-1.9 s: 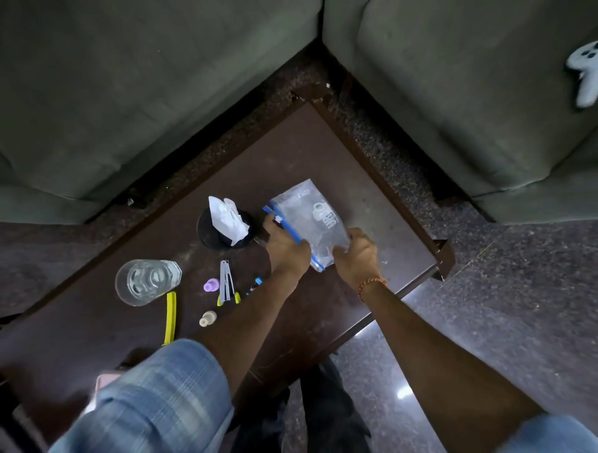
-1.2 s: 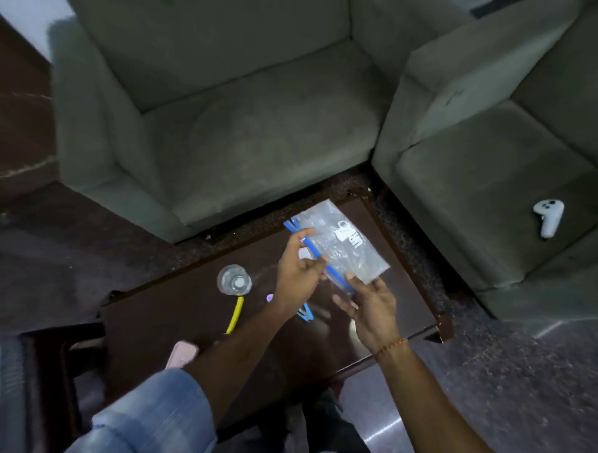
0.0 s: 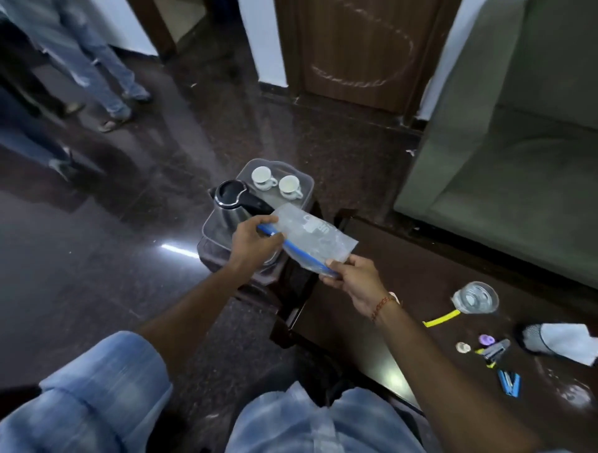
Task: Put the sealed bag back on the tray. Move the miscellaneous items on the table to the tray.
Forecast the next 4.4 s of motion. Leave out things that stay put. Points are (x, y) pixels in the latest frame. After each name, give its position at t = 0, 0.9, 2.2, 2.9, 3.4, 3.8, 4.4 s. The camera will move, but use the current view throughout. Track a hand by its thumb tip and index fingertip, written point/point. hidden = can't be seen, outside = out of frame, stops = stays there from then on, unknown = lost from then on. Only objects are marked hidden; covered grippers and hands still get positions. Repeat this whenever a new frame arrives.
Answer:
clear zip bag with blue seal: (310, 239) (237, 245) (234, 243) stops
left hand: (283, 236)/(277, 224) (214, 226)/(209, 224) (223, 239)/(214, 229) (413, 300)/(422, 277) (444, 335)/(455, 311) (390, 323)/(396, 295) (383, 316)/(386, 287)
right hand: (326, 262)/(327, 258) (248, 248)/(250, 246) (287, 241)/(286, 243) (447, 303)/(442, 298) (491, 344)/(490, 338) (440, 323)/(441, 319) (433, 320)/(428, 315)

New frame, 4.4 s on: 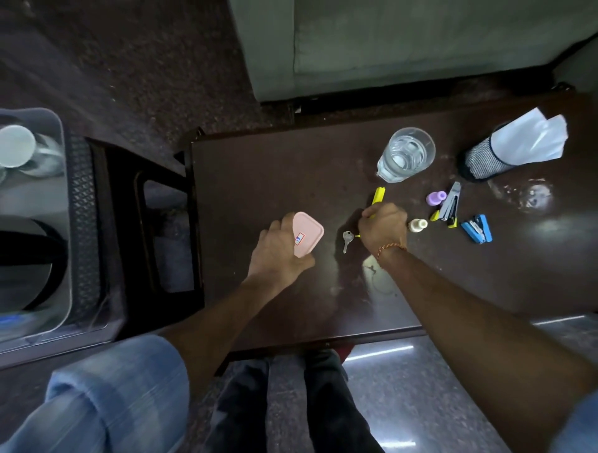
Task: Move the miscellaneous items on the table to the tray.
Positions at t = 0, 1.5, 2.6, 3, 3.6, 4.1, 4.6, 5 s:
small pink case: (306, 234) outside outside outside stops
flat yellow stick: (376, 200) outside (46, 195) (52, 192) stops
grey and yellow stapler: (448, 205) (448, 205) (448, 205) (448, 205) (448, 205) (448, 205) (451, 200) (451, 218)
left hand: (311, 257)/(293, 215) outside outside outside (280, 201)/(295, 180) (417, 233)/(421, 210) (420, 232)/(423, 220) (410, 221)/(413, 217)
right hand: (372, 218)/(363, 215) outside (38, 191)/(48, 195) (12, 135)/(11, 138) (439, 193)/(420, 184) (501, 203)/(484, 192) (438, 207)/(457, 209) (449, 195)/(462, 219)

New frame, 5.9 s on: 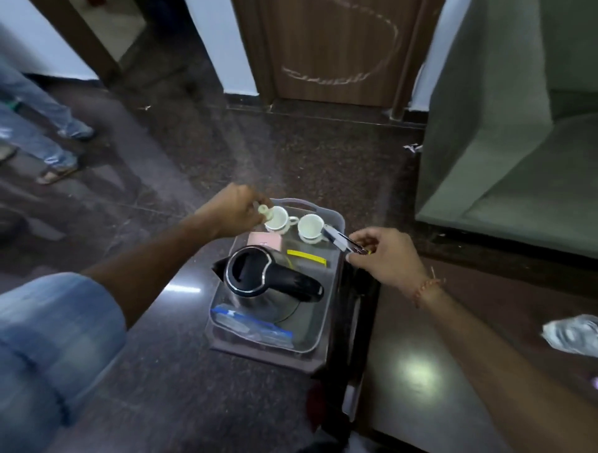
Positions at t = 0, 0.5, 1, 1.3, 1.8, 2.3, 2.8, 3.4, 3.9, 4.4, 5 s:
small cream bottle: (265, 212) (256, 239) (263, 243) stops
grey and yellow stapler: (343, 241) (305, 253) (304, 265) stops
small purple bottle: (594, 382) (594, 382) (594, 382) (594, 382) (594, 382) (594, 382) (594, 382) outside outside (418, 211) (233, 228)
small blue stapler: outside outside outside outside outside outside outside outside outside outside (318, 239)
left hand: (263, 217)/(269, 211) (255, 243)/(261, 236) (261, 247)/(268, 234) (253, 244)/(268, 220) (403, 248)/(431, 222) outside outside outside outside (426, 218)/(422, 222) (233, 231)/(226, 238)
right hand: (347, 259)/(349, 245) (314, 263)/(310, 253) (314, 268)/(313, 261) (319, 253)/(318, 248) (517, 306)/(514, 294) outside outside outside outside outside (320, 250)/(320, 238)

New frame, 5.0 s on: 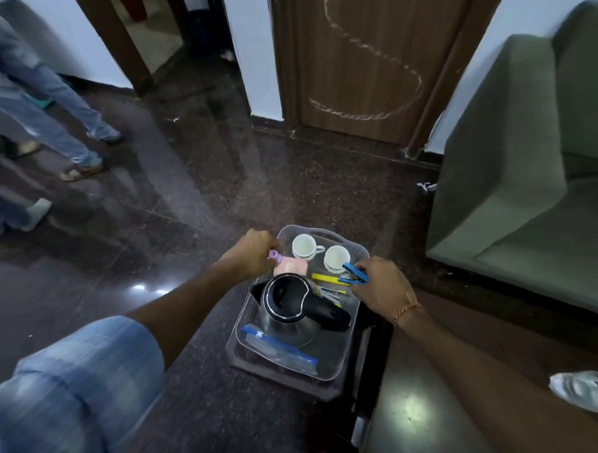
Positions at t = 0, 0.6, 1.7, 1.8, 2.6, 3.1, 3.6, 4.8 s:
small purple bottle: (275, 255) (275, 261) hidden hidden hidden hidden (280, 266) (280, 266)
small blue stapler: (353, 275) (331, 286) stops
small silver key: (515, 434) (515, 434) (515, 434) (515, 434) (515, 434) (507, 428) (505, 425) (305, 256)
left hand: (275, 258)/(268, 264) (275, 263)/(277, 263) (433, 286)/(447, 272) (496, 327)/(513, 312) (510, 448)/(514, 414) (489, 437)/(492, 404) (466, 426)/(469, 392) (261, 245)/(269, 228)
right hand: (355, 285)/(354, 273) (337, 288)/(337, 279) (559, 401)/(577, 389) outside (534, 440)/(537, 449) (511, 426)/(513, 428) (511, 428)/(514, 425) (313, 257)/(306, 254)

